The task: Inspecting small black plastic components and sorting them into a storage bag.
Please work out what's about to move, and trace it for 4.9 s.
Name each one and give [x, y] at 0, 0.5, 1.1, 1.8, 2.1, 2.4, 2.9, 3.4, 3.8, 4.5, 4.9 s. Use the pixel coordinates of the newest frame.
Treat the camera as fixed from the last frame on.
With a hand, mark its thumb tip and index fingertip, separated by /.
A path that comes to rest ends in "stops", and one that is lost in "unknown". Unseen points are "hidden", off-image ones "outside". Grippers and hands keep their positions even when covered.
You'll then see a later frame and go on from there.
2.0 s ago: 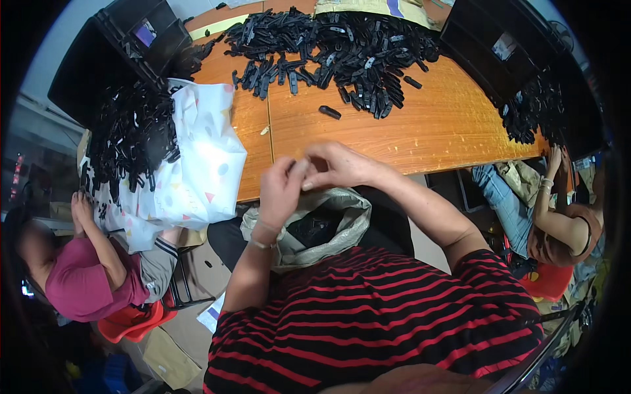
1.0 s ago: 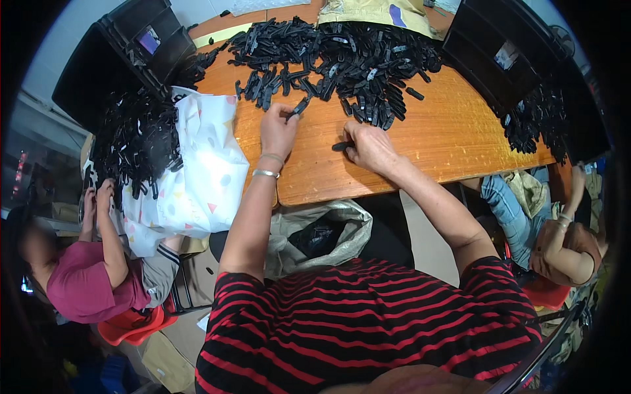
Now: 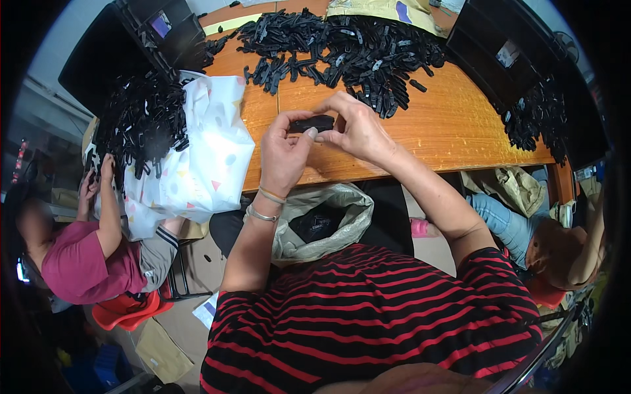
black plastic cover: [317, 122] [320, 128] [314, 202] hidden hidden hidden hidden hidden hidden hidden hidden
black plastic clip: [302, 126] [305, 131] [310, 205] hidden hidden hidden hidden hidden hidden hidden hidden
black plastic cover: hidden hidden [352, 95] [333, 116] [333, 129] [341, 134] [349, 141] [339, 118] [332, 121] [316, 135] [320, 139]
black plastic clip: hidden hidden hidden hidden [294, 75] [299, 106] [313, 117] [324, 123] [311, 130] [309, 138] [310, 142]
left hand: [316, 131]/[311, 115] [314, 134]/[307, 116] [316, 207]/[313, 198] [299, 77]/[293, 70] [296, 83]/[290, 80] [289, 107]/[284, 108] [307, 120]/[307, 112] [335, 132]/[335, 119] [317, 132]/[313, 115] [322, 141]/[309, 114] [322, 144]/[316, 125]
right hand: [321, 131]/[322, 116] [315, 143]/[323, 127] [341, 143]/[346, 137] [336, 118]/[331, 115] [334, 137]/[341, 130] [343, 133]/[351, 129] [357, 146]/[357, 136] [338, 128]/[341, 121] [333, 130]/[335, 119] [326, 144]/[325, 127] [321, 150]/[325, 131]

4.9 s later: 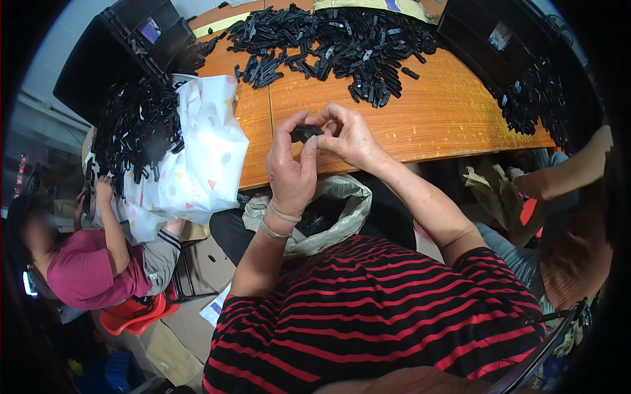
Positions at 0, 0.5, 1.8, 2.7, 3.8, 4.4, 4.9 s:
black plastic clip: [301, 135] [296, 169] hidden hidden hidden hidden hidden
black plastic cover: hidden hidden [330, 89] [310, 108] [299, 122] [293, 134] hidden
black plastic clip: hidden hidden [286, 88] [299, 121] [292, 125] [286, 136] hidden
left hand: [312, 137]/[305, 117] [308, 168]/[308, 160] [280, 95]/[277, 92] [295, 123]/[291, 113] [302, 131]/[290, 114] [297, 135]/[291, 125] [311, 179]/[311, 172]
right hand: [313, 142]/[316, 123] [315, 174]/[319, 165] [327, 97]/[339, 87] [314, 114]/[311, 104] [304, 139]/[306, 120] [296, 147]/[302, 130] [317, 164]/[317, 150]

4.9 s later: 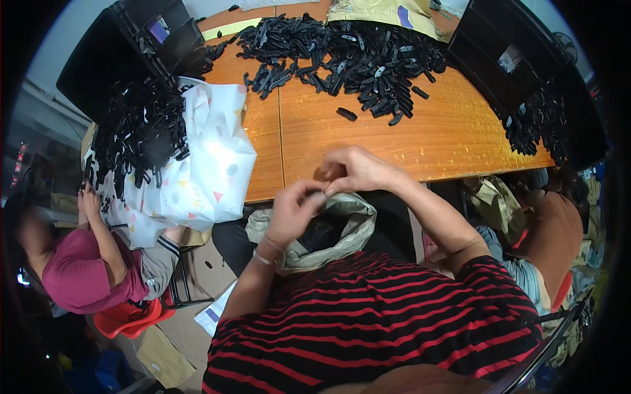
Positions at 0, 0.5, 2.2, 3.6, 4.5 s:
black plastic cover: [347, 114] [340, 110] [332, 103] [345, 128] [318, 180]
black plastic clip: hidden hidden hidden [284, 144] [296, 175]
bunch of black plastic clips: [276, 41] [276, 41] [281, 59] [295, 87] [295, 87]
left hand: [320, 197]/[320, 190] [274, 100]/[265, 85] [279, 39]/[269, 38] [282, 143]/[281, 135] [309, 176]/[300, 163]
right hand: [326, 182]/[327, 168] [346, 119]/[346, 107] [347, 121]/[352, 115] [346, 126]/[351, 118] [325, 170]/[319, 156]

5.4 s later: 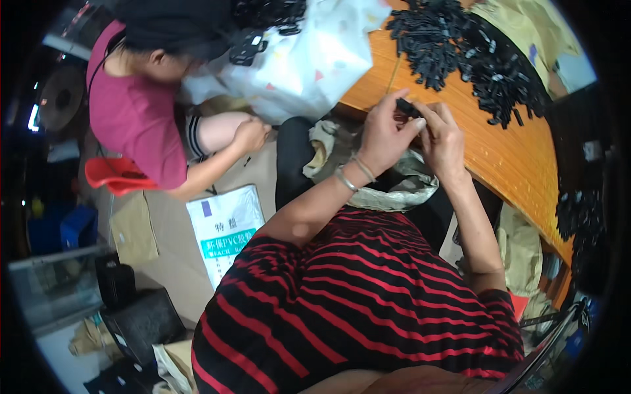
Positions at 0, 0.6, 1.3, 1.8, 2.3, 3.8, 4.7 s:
black plastic cover: hidden hidden hidden [472, 103] [456, 99] [432, 104] [428, 110]
black plastic clip: hidden hidden hidden [426, 74] [419, 88] [424, 95] [423, 108]
left hand: [419, 121]/[408, 94] [412, 119]/[411, 107] [391, 151]/[393, 147] [427, 76]/[427, 71] [411, 89]/[411, 85] [426, 103]/[430, 90] [437, 120]/[437, 106]
right hand: [423, 121]/[418, 102] [414, 124]/[418, 110] [440, 124]/[442, 125] [476, 111]/[475, 107] [462, 106]/[465, 101] [437, 114]/[445, 107] [424, 125]/[438, 117]

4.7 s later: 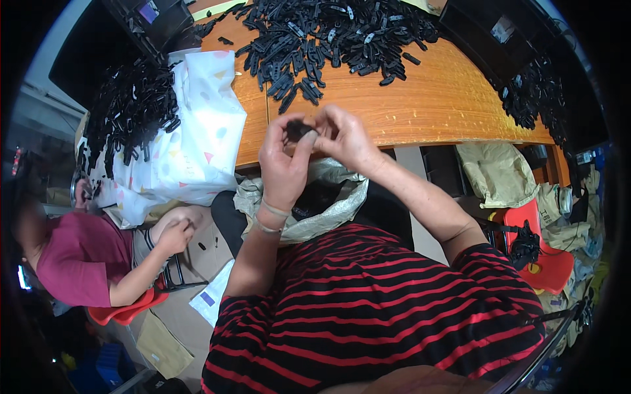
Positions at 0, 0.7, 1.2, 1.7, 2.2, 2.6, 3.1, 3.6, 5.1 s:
black plastic cover: [386, 80] [390, 77] [392, 102] [373, 102] [325, 120] [327, 118] [329, 123] [323, 155] hidden
black plastic clip: [288, 100] [290, 97] [306, 112] [309, 111] [310, 121] [304, 124] [306, 125] [305, 162] hidden
left hand: [310, 135]/[303, 123] [288, 105]/[283, 100] [298, 122]/[293, 117] [300, 116]/[296, 109] [312, 122]/[311, 111] [318, 128]/[312, 114] [313, 130]/[297, 107] [309, 169]/[307, 156] [315, 111]/[309, 89]
right hand: [308, 143]/[318, 126] [388, 87]/[388, 79] [381, 109]/[390, 101] [371, 110]/[376, 101] [329, 121]/[322, 108] [327, 128]/[324, 108] [320, 136]/[326, 114] [327, 156]/[332, 144] [323, 114]/[326, 102]

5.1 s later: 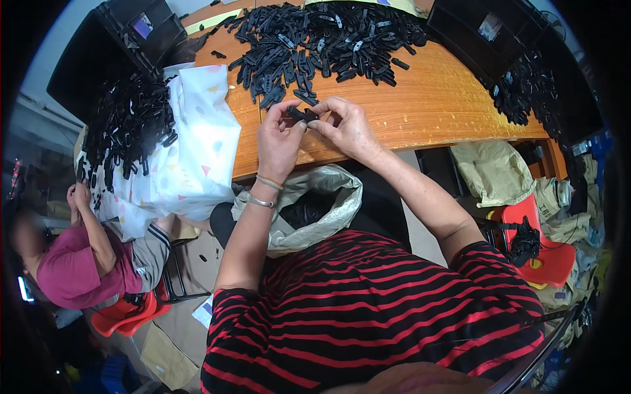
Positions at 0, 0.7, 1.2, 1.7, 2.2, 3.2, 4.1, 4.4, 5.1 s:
black plastic cover: [312, 115] [310, 117] [307, 115] [312, 114] [306, 117] [311, 129] [311, 129] [312, 134] [315, 142]
black plastic clip: [296, 114] [297, 116] [298, 117] [302, 112] [297, 116] [300, 127] [299, 129] [304, 133] [305, 141]
left hand: [306, 122]/[300, 100] [309, 124]/[293, 100] [315, 124]/[296, 99] [316, 122]/[300, 100] [312, 125]/[298, 101] [309, 131]/[302, 115] [304, 134]/[301, 119] [308, 140]/[306, 128] [305, 142]/[303, 130]
right hand: [314, 124]/[317, 113] [321, 124]/[320, 112] [323, 127]/[322, 115] [323, 122]/[323, 109] [322, 124]/[315, 107] [312, 142]/[324, 126] [313, 142]/[325, 134] [317, 146]/[334, 138] [319, 146]/[329, 144]

